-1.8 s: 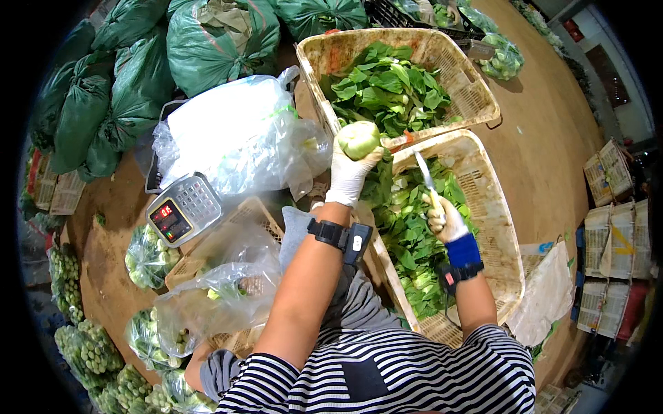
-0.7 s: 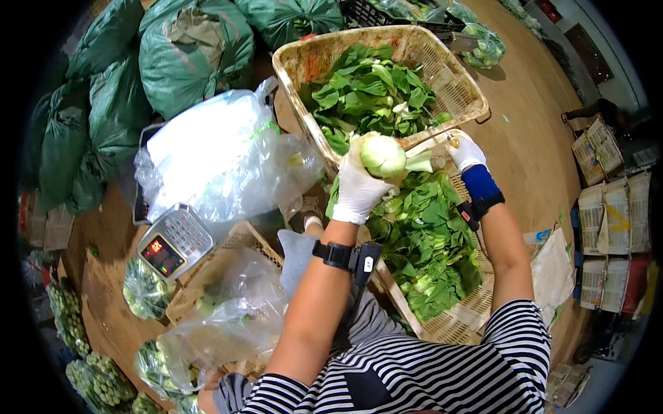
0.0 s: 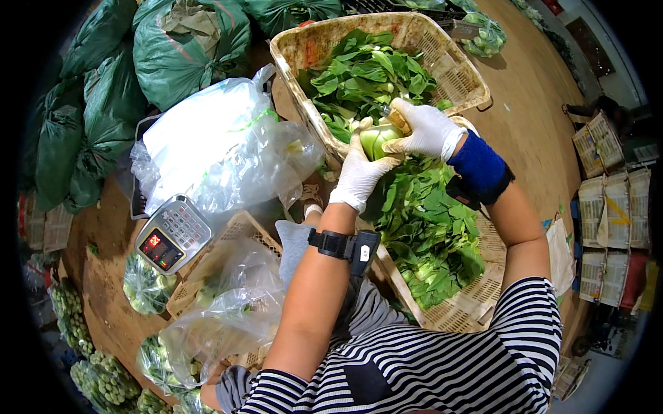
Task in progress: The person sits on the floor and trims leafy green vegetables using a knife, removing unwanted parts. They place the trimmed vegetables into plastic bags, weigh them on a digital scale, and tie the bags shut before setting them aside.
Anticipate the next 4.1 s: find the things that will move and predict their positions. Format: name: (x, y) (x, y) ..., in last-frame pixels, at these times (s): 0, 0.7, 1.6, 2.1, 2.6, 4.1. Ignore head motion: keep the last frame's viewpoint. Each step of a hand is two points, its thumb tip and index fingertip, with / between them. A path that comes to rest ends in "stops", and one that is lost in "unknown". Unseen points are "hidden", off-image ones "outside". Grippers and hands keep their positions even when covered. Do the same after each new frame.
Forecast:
knife with pale handle: (383, 108) (384, 91) (423, 120) (482, 142) (431, 119) (427, 168)
bok choy head: (381, 144) (386, 153) (433, 196) (436, 188) (411, 167) (413, 174)
left hand: (401, 156)/(377, 123) (396, 152)/(388, 130) (411, 168)/(414, 165) (398, 123)/(353, 103) (424, 176)/(410, 140) (407, 191)/(414, 154)
right hand: (388, 146)/(396, 115) (398, 111)/(386, 93) (430, 166)/(409, 151) (442, 171)/(439, 156) (411, 163)/(416, 137) (434, 174)/(410, 174)

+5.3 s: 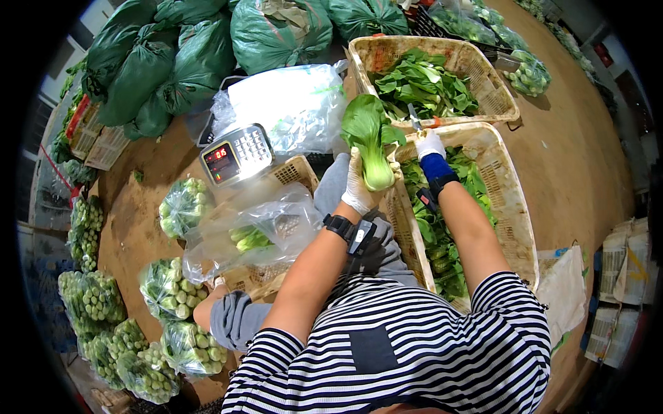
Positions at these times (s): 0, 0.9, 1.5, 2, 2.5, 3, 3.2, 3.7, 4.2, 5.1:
bok choy head: (371, 143) (253, 228) (242, 227) (214, 262) (223, 266) (237, 269) (233, 267) (212, 269) (203, 268) (274, 260)
clear plastic bag: (254, 236) (252, 244) (251, 240) (233, 250) (255, 244) (223, 253) (220, 249) (210, 251) (265, 238) (255, 251)
left hand: (351, 148)/(387, 150) (218, 254)/(183, 273) (201, 267)/(202, 257) (196, 270)/(194, 255) (189, 266)/(184, 256) (189, 263)/(195, 253) (190, 262)/(195, 252) (193, 261)/(194, 252) (203, 270)/(186, 257) (260, 257)/(256, 246)
right hand: (415, 136)/(425, 132) (302, 237)/(288, 213) (267, 226)/(268, 217) (242, 265)/(241, 261) (305, 217)/(303, 208) (283, 264)/(284, 259) (275, 262)/(277, 257) (265, 258)/(267, 255) (278, 241)/(275, 230) (265, 235)/(269, 230)

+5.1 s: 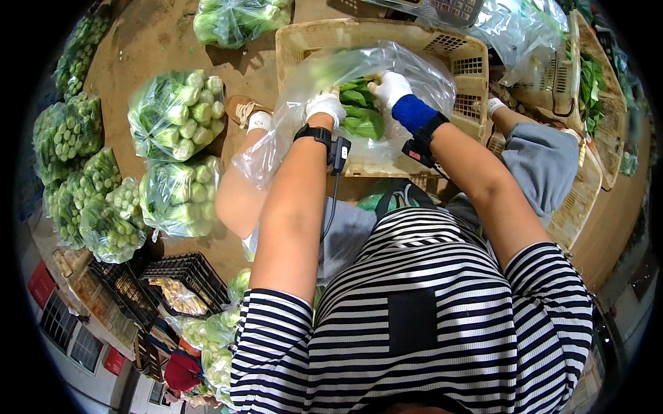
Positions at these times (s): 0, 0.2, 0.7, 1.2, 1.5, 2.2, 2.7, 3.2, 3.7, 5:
knife with pale handle: (583, 145) (583, 145) (583, 145) (583, 145) (583, 145) (583, 145) (583, 145) (590, 134) (577, 127) (586, 135)
bok choy head: hidden hidden hidden hidden hidden (513, 160) (558, 224) (570, 182) (590, 130) (597, 141)
left hand: (338, 107)/(336, 90) (339, 108)/(337, 85) (341, 108)/(335, 92) (353, 83)/(347, 93) (530, 155)/(517, 164) (576, 195)/(570, 200) (556, 232)/(570, 205) (587, 168)/(582, 151) (596, 145)/(592, 117) (598, 156)/(599, 136)
right hand: (368, 87)/(372, 82) (359, 91)/(361, 86) (425, 106)/(422, 105) (599, 204)/(598, 199) (504, 249)/(507, 243) (502, 164)/(501, 156) (545, 227)/(569, 218) (590, 139)/(593, 139) (576, 131)/(570, 131) (595, 158)/(599, 151)

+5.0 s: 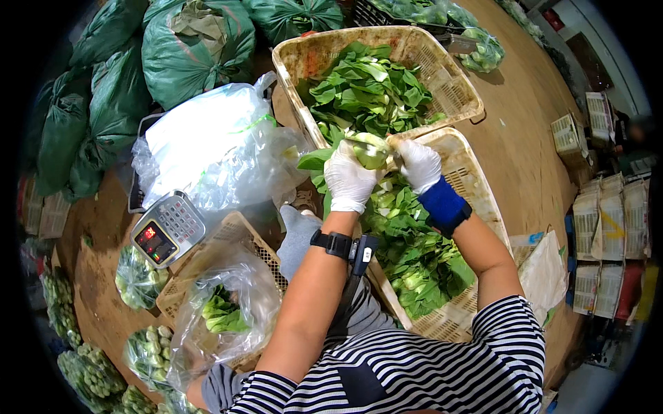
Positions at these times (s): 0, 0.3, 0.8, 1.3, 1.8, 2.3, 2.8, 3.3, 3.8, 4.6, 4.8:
knife with pale handle: (373, 147) (434, 126) (376, 134) (398, 128) (424, 160) (402, 160) (390, 174) (390, 135) (398, 145) (428, 117) (454, 115)
bok choy head: (367, 152) (372, 151) (380, 163) (362, 141) (374, 160) (354, 144) (316, 152) (344, 129) (347, 142) (322, 142) (336, 137)
left hand: (384, 161)/(363, 144) (392, 161)/(361, 132) (403, 177)/(376, 145) (392, 179)/(399, 150) (371, 199)/(390, 175) (372, 176)/(373, 175) (326, 163)/(342, 156) (369, 175)/(352, 152) (363, 172)/(364, 164) (306, 164)/(339, 152) (321, 168)/(347, 154)
right hand: (402, 150)/(395, 141) (421, 150)/(424, 138) (400, 153)/(387, 135) (405, 152)/(402, 145) (403, 177)/(400, 178) (379, 187)/(385, 180) (371, 188)/(380, 176) (383, 157)/(384, 156) (371, 171)/(380, 161) (401, 132)/(414, 130) (425, 120)/(425, 126)

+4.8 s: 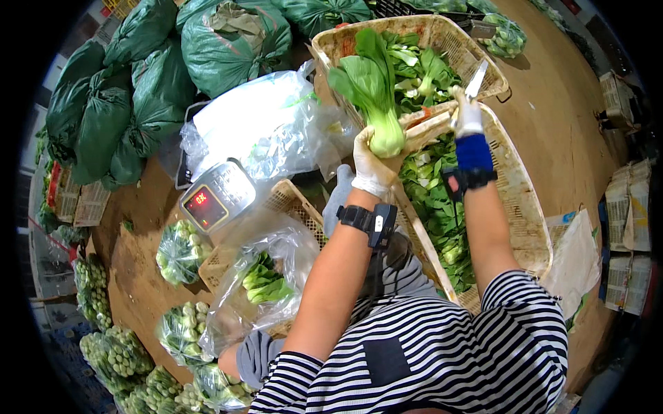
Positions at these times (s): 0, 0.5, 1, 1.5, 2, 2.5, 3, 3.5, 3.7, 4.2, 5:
knife with pale handle: (474, 85) (452, 117) (412, 92) (472, 42) (444, 119) (426, 111) (396, 121) (396, 135) stops
bok choy head: (375, 101) (380, 121) (384, 121) (382, 122) (366, 130) (361, 117) (258, 184) (343, 271) (315, 269) (269, 285) (266, 258)
clear plastic bag: (259, 282) (259, 282) (259, 282) (259, 282) (259, 282) (259, 282) (259, 282) (259, 282) (259, 282) (270, 290) (254, 278)
left hand: (364, 126)/(386, 116) (366, 142)/(393, 130) (375, 137)/(391, 130) (368, 132)/(390, 129) (348, 128)/(380, 121) (374, 130)/(390, 127) (247, 220)/(270, 194) (333, 296)/(333, 286) (309, 322)/(281, 292) (272, 298)/(263, 290) (242, 259)/(236, 251)
right hand: (450, 91)/(452, 97) (419, 136)/(422, 132) (405, 120)/(417, 115) (448, 42)/(441, 48) (424, 133)/(420, 132) (399, 139)/(413, 133) (390, 130)/(400, 123) (361, 289)/(319, 265) (323, 305)/(301, 281) (299, 235)/(299, 223) (258, 235)/(250, 225)

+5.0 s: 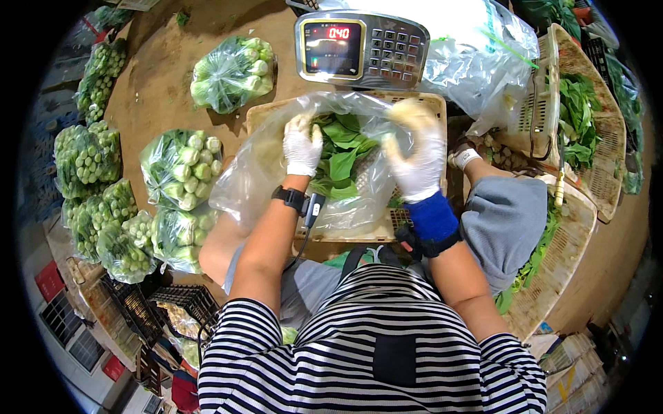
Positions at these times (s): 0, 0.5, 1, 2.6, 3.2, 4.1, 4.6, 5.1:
bok choy head: (340, 145) (344, 156) (347, 151) (321, 140) stops
clear plastic bag: (316, 160) (337, 168) stops
bok choy head: hidden hidden hidden hidden hidden (546, 245) (509, 240) (522, 240)
left hand: (318, 130)/(317, 115) (335, 181)/(322, 148) (324, 164)/(316, 138) (545, 194)/(547, 208) (550, 208)/(549, 215) (548, 222)/(549, 215) (542, 195)/(534, 164) (545, 203)/(543, 182)
right hand: (392, 135)/(394, 117) (371, 131)/(377, 124) (383, 122)/(391, 123) (518, 187)/(520, 183) (570, 192)/(571, 187) (551, 238)/(560, 229) (496, 237)/(504, 222) (510, 235)/(519, 229)

